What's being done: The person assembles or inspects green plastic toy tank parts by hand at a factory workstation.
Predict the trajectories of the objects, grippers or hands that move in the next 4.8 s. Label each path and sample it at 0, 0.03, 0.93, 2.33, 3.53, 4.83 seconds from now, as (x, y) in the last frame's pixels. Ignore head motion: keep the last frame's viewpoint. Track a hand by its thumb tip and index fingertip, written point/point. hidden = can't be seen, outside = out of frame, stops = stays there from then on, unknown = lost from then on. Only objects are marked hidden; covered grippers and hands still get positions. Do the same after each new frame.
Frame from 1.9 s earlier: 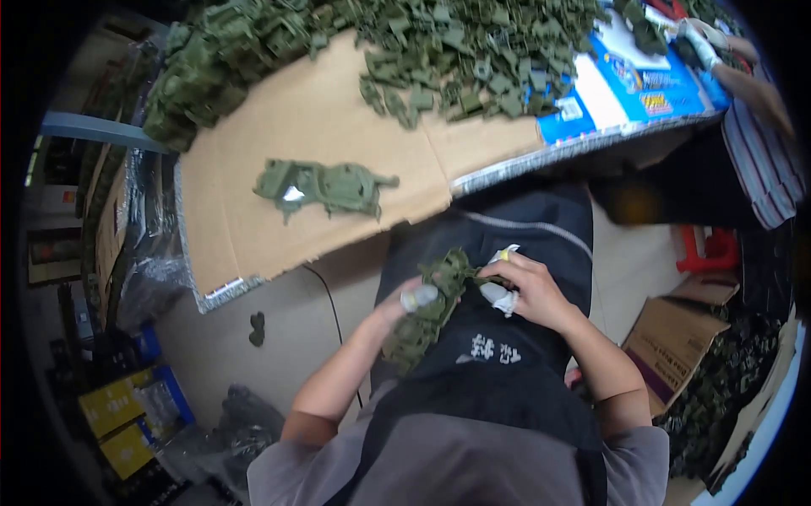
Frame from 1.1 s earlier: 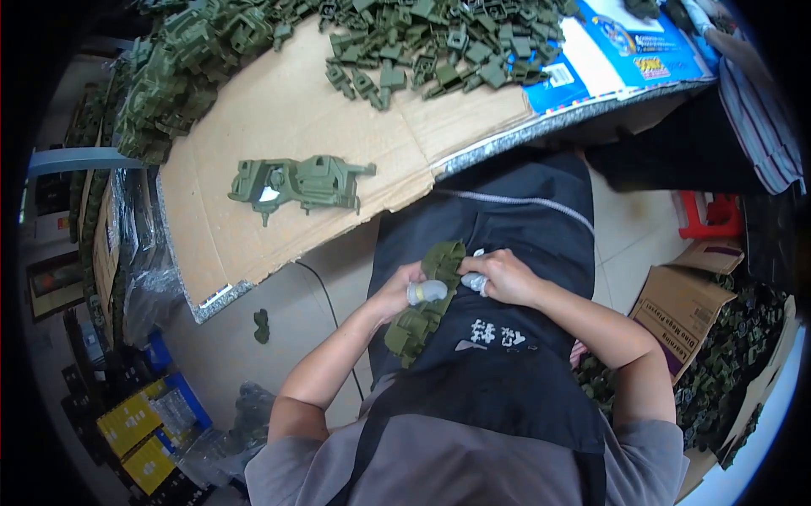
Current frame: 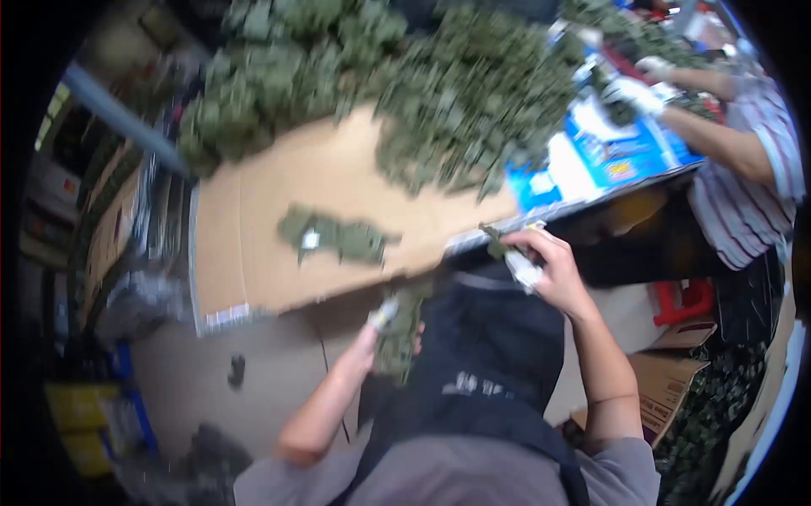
green toy vehicle chassis half: (400, 331) (401, 332) (411, 344) (383, 299) (416, 373) (433, 341)
green toy vehicle upper shell: (337, 237) (337, 237) (337, 237) (354, 254) (416, 369) (429, 335)
small green plastic axle piece: (497, 240) (482, 272) (422, 370) hidden hidden hidden
left hand: (388, 305)/(419, 314) (390, 307)/(418, 313) (406, 327)/(413, 315) (361, 271)/(340, 247) (410, 379)/(433, 344) (420, 363)/(403, 313)
right hand: (511, 267)/(505, 244) (500, 293)/(491, 272) (453, 376)/(432, 374) (403, 322)/(405, 266) (468, 376)/(436, 347) (453, 338)/(421, 302)

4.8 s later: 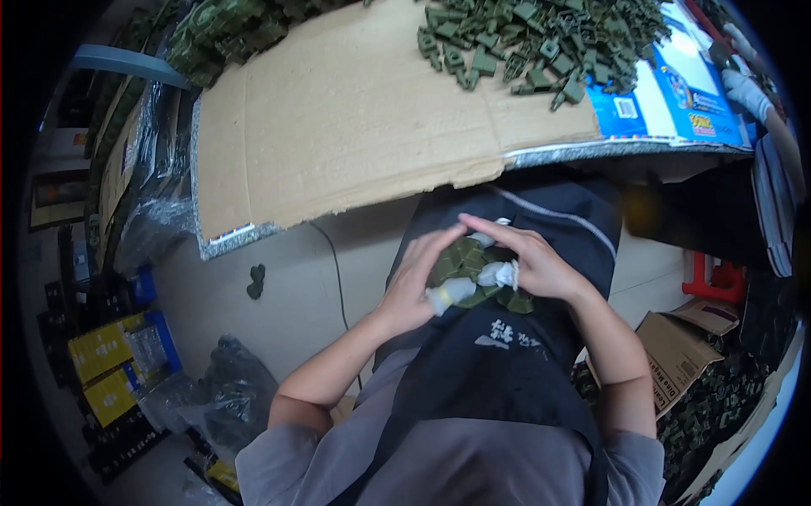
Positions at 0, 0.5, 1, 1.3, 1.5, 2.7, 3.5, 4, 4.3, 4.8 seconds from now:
green toy vehicle chassis half: (479, 278) (499, 305) (504, 245) (617, 222) (736, 123) (687, 9) hidden hidden hidden hidden
green toy vehicle upper shell: (474, 269) (491, 292) (499, 227) (603, 202) (727, 112) (688, 6) hidden hidden hidden hidden
green toy vehicle chassis half: hidden hidden hidden hidden hidden outside (344, 278) (273, 146) (247, 264) (372, 292)
green toy vehicle upper shell: hidden hidden hidden hidden hidden outside (309, 278) (249, 145) (376, 129) (363, 115)
left hand: (456, 297)/(444, 234) (473, 306)/(486, 236) (459, 263)/(410, 138) (472, 232)/(390, 86) (417, 166)/(369, 82) outside (292, 286)/(305, 308) (338, 231)/(214, 205) (265, 305)/(296, 245) (352, 281)/(401, 249)
right hand: (500, 273)/(468, 225) (521, 297)/(512, 230) (569, 290)/(603, 221) (640, 255)/(682, 196) (710, 168)/(739, 155) (681, 145)/(676, 128) (443, 150)/(422, 156) (343, 175)/(324, 149) (413, 155)/(395, 125) (570, 111)/(547, 79)

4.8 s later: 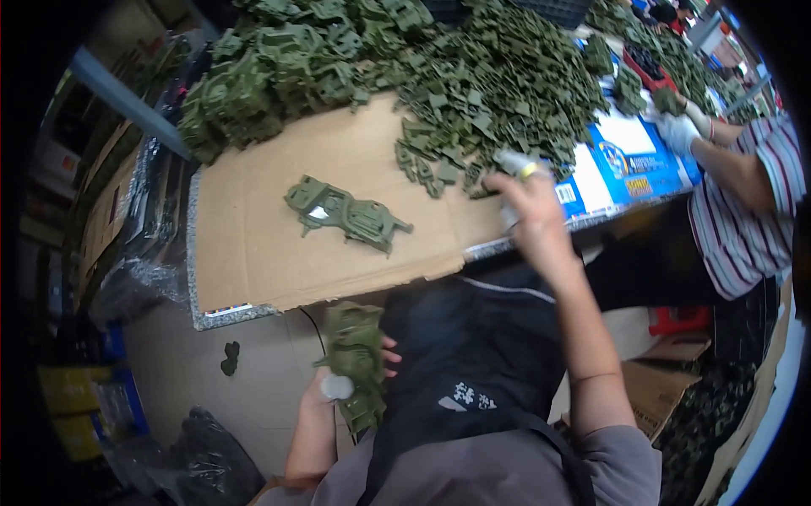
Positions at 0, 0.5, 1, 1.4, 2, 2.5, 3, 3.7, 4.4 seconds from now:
green toy vehicle chassis half: (356, 367) (417, 357) (422, 361) (423, 361) (420, 364) (406, 365) (387, 346) (398, 361) (398, 358)
small green plastic axle piece: hidden (522, 188) (456, 335) (453, 332) (447, 335) (428, 332) (417, 327) (402, 320) (403, 316)
small green plastic axle piece: hidden (487, 186) (487, 186) (487, 186) (487, 186) (487, 186) (498, 180) (414, 382) (407, 376)
left hand: (340, 357)/(378, 330) (415, 341)/(432, 323) (432, 349)/(445, 333) (439, 352)/(449, 338) (436, 360)/(442, 339) (419, 361)/(424, 336) (370, 321)/(393, 312) (389, 344)/(397, 335) (377, 340)/(398, 334)
right hand: (514, 204)/(494, 180) (528, 201)/(531, 181) (489, 355)/(467, 340) (479, 346)/(464, 337) (470, 348)/(451, 339) (454, 343)/(434, 335) (518, 202)/(498, 188) (451, 385)/(425, 384) (434, 381)/(421, 379)

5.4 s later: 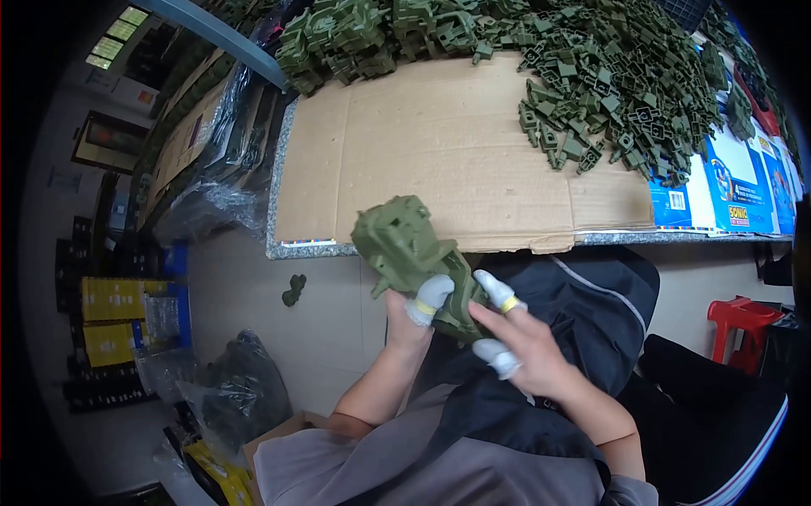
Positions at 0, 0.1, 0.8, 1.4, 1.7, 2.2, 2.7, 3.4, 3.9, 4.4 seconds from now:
green toy vehicle chassis half: (446, 310) (442, 309) (469, 350) (475, 329) (496, 334) (502, 314) (554, 338) (775, 200) (747, 114) hidden
green toy vehicle upper shell: (418, 263) (414, 277) (470, 347) (476, 339) (497, 335) (499, 312) (553, 332) (774, 193) (746, 108) hidden
left hand: (436, 280)/(410, 246) (405, 289)/(422, 250) (465, 358)/(489, 315) (440, 363)/(440, 307) (465, 367)/(467, 314) (482, 358)/(466, 280) (509, 349)/(538, 296) (516, 134)/(490, 50) (354, 25)/outside (431, 39)/outside
right hand: (478, 349)/(472, 302) (489, 342)/(487, 275) (525, 355)/(495, 321) (538, 350)/(523, 309) (479, 353)/(454, 312) (527, 325)/(513, 267) (567, 341)/(556, 289) (767, 230)/(781, 233) (734, 182)/(759, 177) (621, 236)/(625, 195)

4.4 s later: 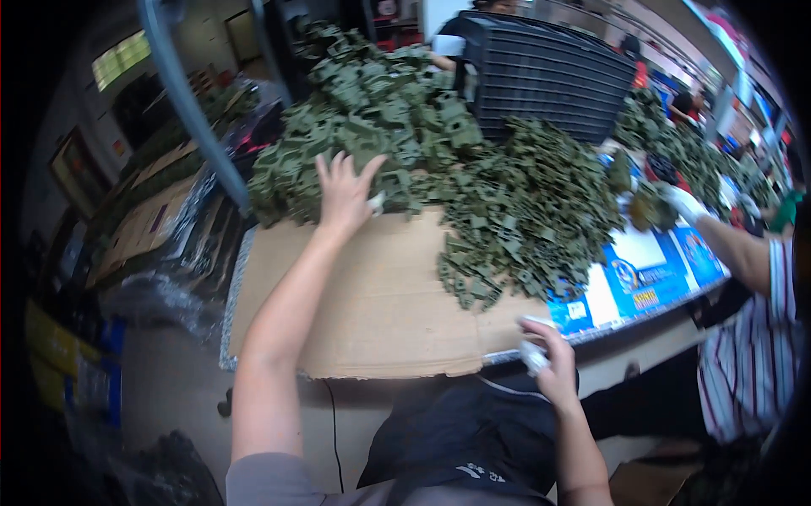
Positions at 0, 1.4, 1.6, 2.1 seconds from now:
green toy vehicle chassis half: hidden (350, 395) (399, 435) (426, 452)
small green plastic axle piece: hidden hidden (502, 303) (460, 435)
left hand: (377, 196)/(382, 154) (327, 413)/(366, 382) (393, 419)/(416, 405) (441, 446)/(450, 430)
right hand: (527, 350)/(528, 318) (482, 315)/(477, 283) (514, 321)/(511, 305) (484, 454)/(467, 438)

